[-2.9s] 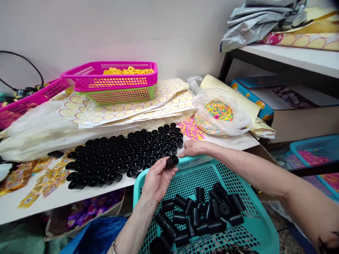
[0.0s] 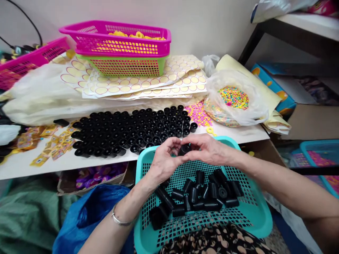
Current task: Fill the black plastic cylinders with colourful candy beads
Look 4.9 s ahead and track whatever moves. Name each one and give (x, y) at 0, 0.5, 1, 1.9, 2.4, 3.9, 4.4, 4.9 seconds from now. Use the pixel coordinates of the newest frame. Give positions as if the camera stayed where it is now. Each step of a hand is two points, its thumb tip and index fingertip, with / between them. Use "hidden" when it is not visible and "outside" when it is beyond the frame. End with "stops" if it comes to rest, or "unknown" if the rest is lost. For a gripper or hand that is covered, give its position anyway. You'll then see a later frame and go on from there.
black plastic cylinder: (184, 149) (208, 124) (201, 130) (201, 130) (201, 130) (201, 130) (201, 130) hidden
black plastic cylinder: hidden hidden (187, 139) (196, 132) (193, 133) (193, 133) (193, 133) hidden
black plastic cylinder: hidden hidden hidden hidden hidden (177, 145) (178, 148) (180, 137)
black plastic cylinder: hidden hidden hidden hidden hidden (211, 127) (207, 132) (193, 133)
left hand: (190, 159)/(184, 144) (171, 187)/(170, 185) (191, 146)/(188, 140) (194, 134)/(195, 133) (194, 222)/(198, 193) (180, 150)/(177, 142) (183, 152)/(180, 144) (182, 141)/(182, 134)
right hand: (187, 153)/(182, 148) (209, 131)/(204, 121) (205, 135)/(200, 129) (224, 192)/(213, 182) (220, 206)/(206, 192) (214, 132)/(205, 125) (205, 131)/(203, 127) (197, 134)/(193, 133)

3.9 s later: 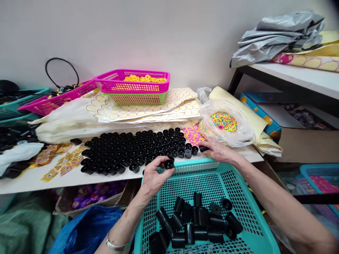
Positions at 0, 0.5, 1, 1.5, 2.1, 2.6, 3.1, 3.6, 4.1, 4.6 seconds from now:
black plastic cylinder: (169, 164) (171, 167) (174, 157) (179, 153) (178, 154) (177, 154) (179, 157) hidden hidden hidden
black plastic cylinder: (203, 148) (200, 153) (187, 154) (201, 144) (192, 150) (189, 151) (189, 153) hidden hidden hidden
black plastic cylinder: hidden hidden hidden hidden hidden hidden hidden hidden (183, 191) (181, 157)
black plastic cylinder: hidden hidden hidden hidden hidden hidden hidden hidden (200, 176) (205, 151)
left hand: (172, 169)/(170, 162) (176, 171)/(173, 164) (176, 160)/(177, 154) (180, 158)/(179, 156) (180, 158)/(178, 157) (179, 158)/(176, 157) (165, 172)/(165, 174) (181, 210)/(186, 206) (186, 199)/(184, 186) (185, 162)/(184, 154)
right hand: (206, 152)/(199, 146) (197, 151)/(197, 148) (190, 154)/(187, 153) (202, 153)/(199, 140) (193, 155)/(189, 150) (190, 156)/(187, 149) (201, 156)/(199, 152) (194, 196)/(200, 196) (202, 182)/(199, 173) (203, 154)/(203, 152)

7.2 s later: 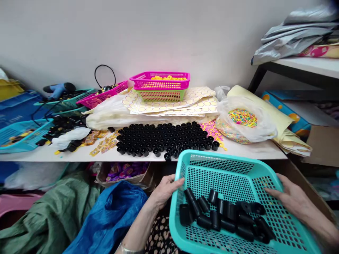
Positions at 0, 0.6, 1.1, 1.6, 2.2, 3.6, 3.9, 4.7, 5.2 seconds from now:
teal plastic basket: (236, 206) (243, 206) (249, 206) stops
black plastic cylinder: hidden hidden hidden (214, 175) (146, 160) hidden hidden hidden hidden
black plastic cylinder: hidden hidden hidden (225, 174) (190, 151) hidden hidden hidden hidden
black plastic cylinder: hidden hidden hidden hidden hidden hidden hidden (229, 200) (228, 178)
left hand: (182, 181)/(182, 183) (169, 154)/(163, 157) (211, 206)/(214, 202) (220, 187)/(219, 173) (152, 158)/(147, 156) unknown

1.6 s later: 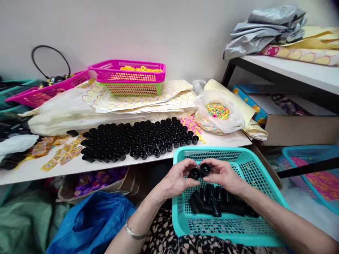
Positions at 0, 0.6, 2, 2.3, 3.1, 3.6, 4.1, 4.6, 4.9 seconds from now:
black plastic cylinder: (194, 173) (123, 167) hidden hidden hidden hidden hidden hidden hidden
black plastic cylinder: (204, 169) (170, 151) hidden hidden hidden hidden hidden hidden hidden
black plastic cylinder: hidden hidden hidden hidden hidden hidden (109, 169) (110, 165) (99, 171)
black plastic cylinder: hidden hidden hidden hidden (209, 191) (208, 171) (139, 168) (116, 161) hidden
left hand: (201, 184)/(199, 170) (129, 164)/(123, 162) unknown
right hand: (204, 179)/(200, 166) (169, 157)/(165, 149) (137, 162)/(128, 158) (137, 164)/(127, 156) (212, 194)/(210, 188) (209, 174)/(202, 169) (137, 175)/(136, 168) (118, 173)/(120, 167) (118, 172)/(121, 169)

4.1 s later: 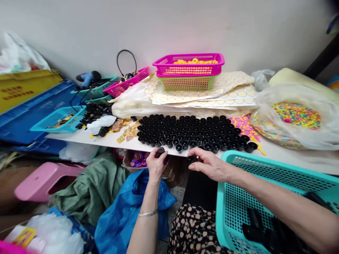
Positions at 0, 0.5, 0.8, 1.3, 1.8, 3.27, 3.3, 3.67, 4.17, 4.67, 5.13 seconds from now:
black plastic cylinder: (160, 152) (159, 148) (153, 151) (158, 147) hidden hidden hidden hidden hidden hidden hidden
black plastic cylinder: (192, 160) (167, 146) hidden hidden hidden hidden hidden hidden hidden hidden hidden
black plastic cylinder: hidden hidden hidden hidden hidden (257, 186) (253, 185) (150, 160) (141, 150) (144, 147) hidden
black plastic cylinder: hidden hidden hidden hidden hidden (280, 191) (278, 190) (192, 163) (152, 150) hidden hidden
left hand: (168, 151)/(163, 148) (164, 149)/(158, 146) (156, 151)/(153, 149) (164, 147)/(159, 145) (172, 149)/(162, 146) (275, 206)/(270, 187) (267, 201)/(261, 182) (157, 158)/(150, 154) (146, 150)/(141, 146) (152, 150)/(145, 147) (208, 178)/(210, 178)
right hand: (191, 166)/(188, 159) (168, 157)/(169, 153) (167, 156)/(169, 154) (168, 151)/(171, 148) (229, 158)/(227, 156) (286, 205)/(280, 185) (282, 202)/(276, 183) (197, 168)/(189, 161) (154, 154)/(154, 152) (154, 149)/(155, 146) (262, 204)/(267, 200)

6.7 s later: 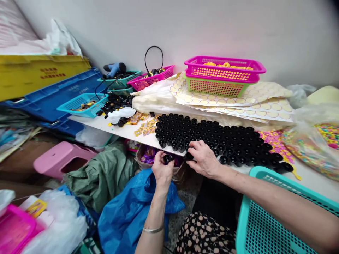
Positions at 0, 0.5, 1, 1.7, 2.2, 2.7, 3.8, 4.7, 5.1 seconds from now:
black plastic cylinder: (167, 159) (168, 146) (166, 146) hidden hidden hidden hidden hidden hidden
black plastic cylinder: (189, 156) (184, 151) hidden hidden hidden hidden hidden hidden hidden
black plastic cylinder: hidden hidden hidden hidden (324, 253) outside (212, 162) hidden hidden
black plastic cylinder: hidden hidden hidden hidden hidden outside (177, 159) (173, 147) hidden
left hand: (174, 159)/(165, 151) (171, 150)/(165, 143) (175, 147)/(161, 141) (198, 159)/(186, 149) outside outside/(330, 248) (182, 158)/(176, 152) (178, 150)/(172, 146) (202, 164)/(193, 158)
right hand: (189, 161)/(190, 155) (185, 155)/(185, 151) (185, 151)/(186, 150) (298, 197)/(300, 200) outside/(317, 241) outside (213, 166)/(212, 163) (210, 160)/(210, 158) (325, 208)/(332, 214)

